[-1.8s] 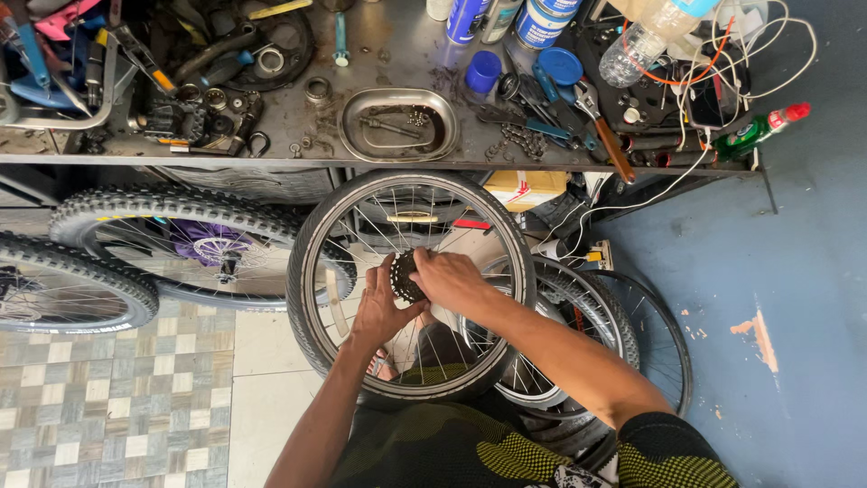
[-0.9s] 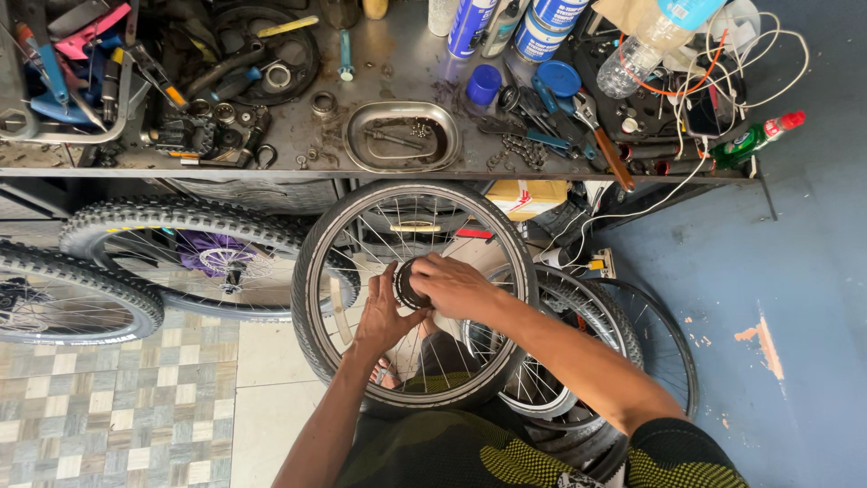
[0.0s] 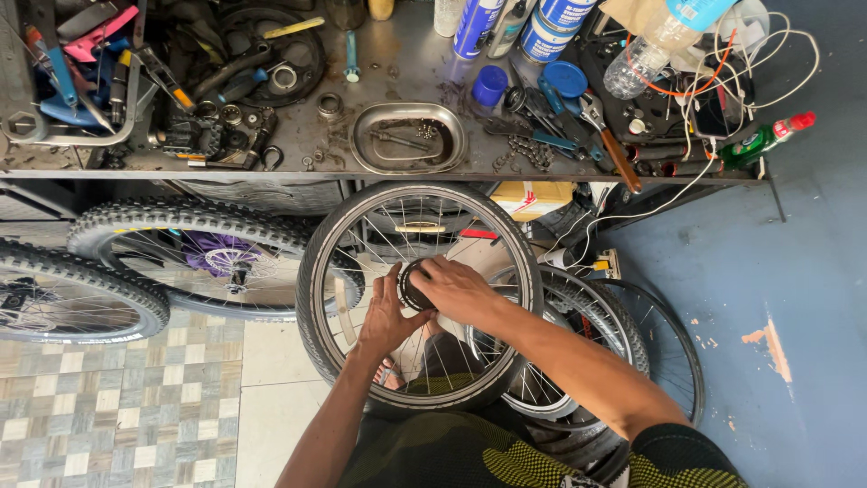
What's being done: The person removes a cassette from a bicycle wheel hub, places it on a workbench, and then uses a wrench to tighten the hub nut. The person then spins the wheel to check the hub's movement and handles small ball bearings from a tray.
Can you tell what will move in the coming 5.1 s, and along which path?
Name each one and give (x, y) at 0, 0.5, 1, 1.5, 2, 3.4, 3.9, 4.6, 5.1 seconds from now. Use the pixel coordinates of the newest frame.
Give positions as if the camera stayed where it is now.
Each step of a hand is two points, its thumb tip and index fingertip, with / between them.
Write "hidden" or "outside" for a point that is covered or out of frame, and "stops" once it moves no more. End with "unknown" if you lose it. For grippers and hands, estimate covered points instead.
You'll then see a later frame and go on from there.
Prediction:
right hand: (435, 294)/(420, 277) (427, 291)/(420, 270) (427, 292)/(418, 272) (434, 288)/(423, 270) (418, 288)/(420, 270) (433, 298)/(423, 282) (424, 299)/(418, 278) (418, 290)/(424, 269) (420, 297)/(424, 271)

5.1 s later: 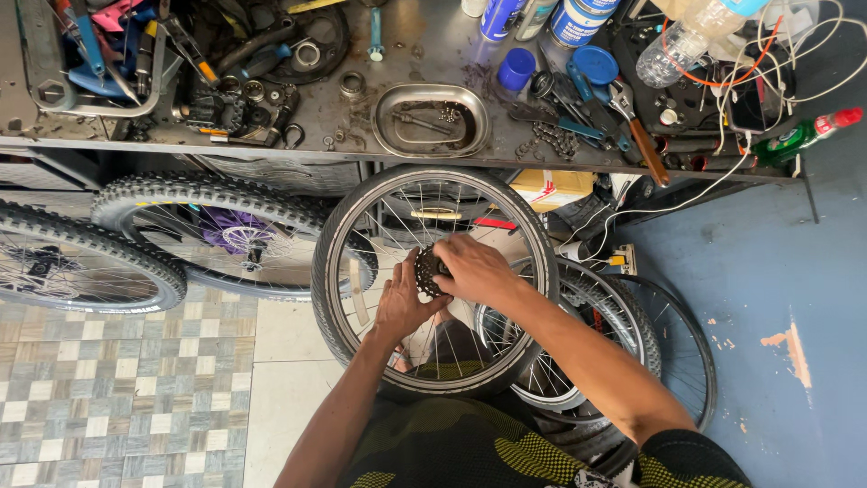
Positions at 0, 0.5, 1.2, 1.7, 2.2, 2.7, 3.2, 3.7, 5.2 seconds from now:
rusty bicycle cassette: (435, 270) (432, 271) (440, 269) (443, 271) (456, 243) (450, 249) (456, 261) (454, 265) (478, 239)
left hand: (450, 303)/(413, 247) (450, 299)/(415, 248) (411, 264)/(406, 268) (416, 266)/(412, 270) (426, 236)/(430, 232) (410, 233)/(422, 214) (416, 245)/(428, 228) (412, 246)/(425, 229) (445, 245)/(435, 256)
right hand: (439, 280)/(445, 255) (438, 270)/(450, 260) (469, 265)/(471, 267) (473, 268)/(470, 275) (482, 264)/(487, 250) (487, 284)/(478, 278) (486, 291)/(484, 290) (487, 294)/(482, 294) (516, 244)/(518, 233)

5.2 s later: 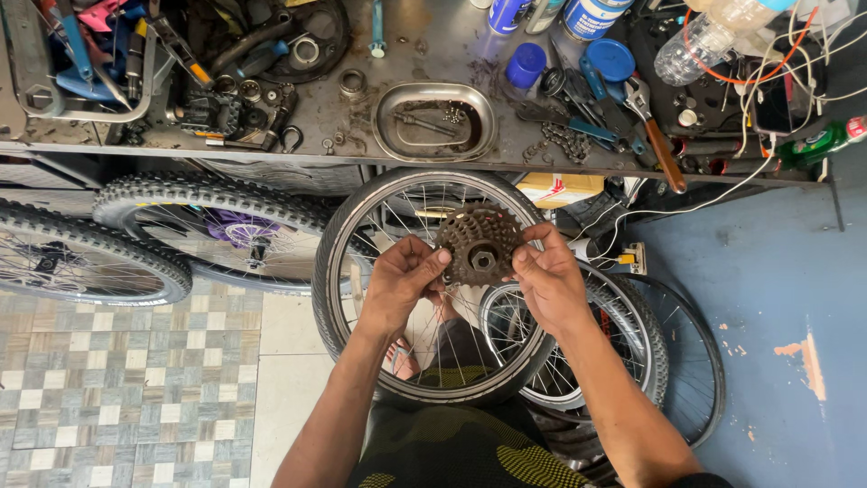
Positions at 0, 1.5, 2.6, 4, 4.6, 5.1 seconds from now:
rusty bicycle cassette: (480, 247) (466, 43) stops
small bicycle wheel with smooth black tire: (435, 285) (452, 274) (441, 288) stops
left hand: (444, 253)/(434, 263) (433, 273)/(437, 275) (432, 308)/(423, 296) (427, 314)/(417, 304) (419, 313)/(408, 300) (392, 333)/(396, 283)
right hand: (519, 251)/(521, 239) (484, 32)/(492, 37) (473, 267)/(472, 251) (468, 273)/(461, 258) (467, 280)/(471, 266) (488, 308)/(496, 273)

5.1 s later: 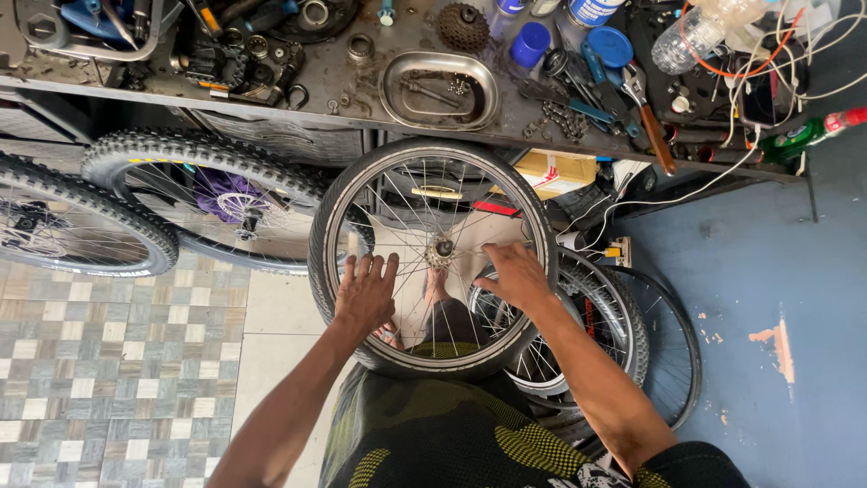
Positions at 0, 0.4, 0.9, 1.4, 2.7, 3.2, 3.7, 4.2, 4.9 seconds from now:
small bicycle wheel with smooth black tire: (432, 258) (436, 260) (433, 281) (440, 273) (438, 252) (443, 243) (445, 239) (445, 255) (439, 256)
flat dark cone wrench: hidden hidden hidden hidden hidden hidden hidden (509, 223) (460, 197)
left hand: (385, 302)/(391, 253) (378, 289)/(384, 233) (366, 302)/(374, 247) (380, 296)/(387, 242) (421, 267)/(414, 233) (430, 253)/(424, 229) (436, 251)/(430, 231) (486, 236)/(483, 208) (460, 209)/(471, 210)
right hand: (479, 282)/(488, 249) (500, 251)/(492, 233) (505, 261)/(487, 241) (501, 262)/(494, 244) (619, 108)/(620, 103) (628, 101)/(633, 120) (702, 96)/(706, 103) (528, 209)/(533, 207) (470, 242)/(472, 222)

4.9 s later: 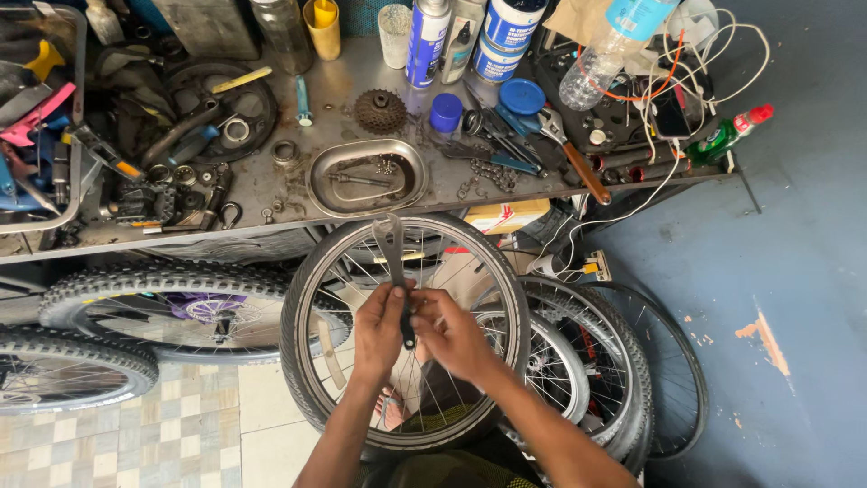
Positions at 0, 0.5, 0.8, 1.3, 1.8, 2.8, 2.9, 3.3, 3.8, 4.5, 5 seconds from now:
flat dark cone wrench: (398, 278) (394, 347) (408, 356) (406, 355) (404, 355) (403, 353) (403, 354) (404, 352) stops
adjustable wrench with orange-brown handle: (574, 157) (584, 151) (586, 158) (580, 197) (417, 305) (412, 311) (412, 311) (415, 310) (472, 352) (434, 374) (430, 376)
left hand: (399, 290)/(413, 287) (383, 364)/(384, 368) (397, 374)/(398, 382) (398, 372)/(401, 384) (396, 379)/(398, 384) (395, 376)/(398, 381) (395, 376)/(399, 380) (396, 371)/(403, 376) (398, 368)/(404, 376) (410, 367)/(416, 381) (411, 369)/(417, 381)
right hand: (418, 320)/(417, 297) (586, 178)/(611, 160) (585, 183)/(608, 166) (560, 227)/(571, 219) (414, 319)/(412, 309) (414, 321)/(421, 309) (412, 320)/(421, 307) (413, 325)/(424, 308) (463, 316)/(457, 327) (417, 329)/(421, 349) (417, 331)/(415, 349)

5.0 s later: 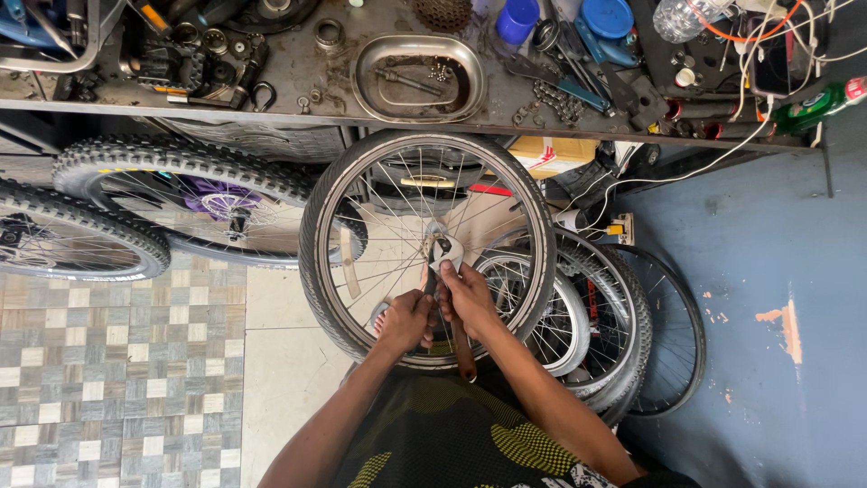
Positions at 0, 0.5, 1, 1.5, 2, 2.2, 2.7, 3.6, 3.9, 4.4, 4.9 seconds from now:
flat dark cone wrench: (431, 281) (433, 282) (434, 295) (430, 294) (431, 301) (431, 302) (431, 302) (416, 278) (412, 269) stops
adjustable wrench with orange-brown handle: (455, 308) (473, 303) (478, 300) (475, 300) (481, 299) (480, 298) (481, 292) (493, 223) (495, 239) (497, 276) (486, 305)
left hand: (430, 297)/(433, 310) (429, 298)/(433, 311) (426, 298)/(439, 316) (435, 301)/(433, 334) (442, 305)/(441, 339) (442, 308)/(439, 342) (443, 313)/(439, 346) (405, 280)/(387, 305) (401, 277)/(384, 303) (398, 275)/(377, 299) (399, 271)/(375, 293)
right hand: (445, 261)/(439, 278) (448, 264)/(445, 277) (474, 304)/(466, 310) (462, 320)/(482, 321) (484, 324)/(481, 319) (484, 319)/(484, 316) (482, 314)/(477, 309) (476, 248)/(485, 236) (467, 252)/(487, 252) (460, 266)/(469, 271) (452, 272)/(448, 267)

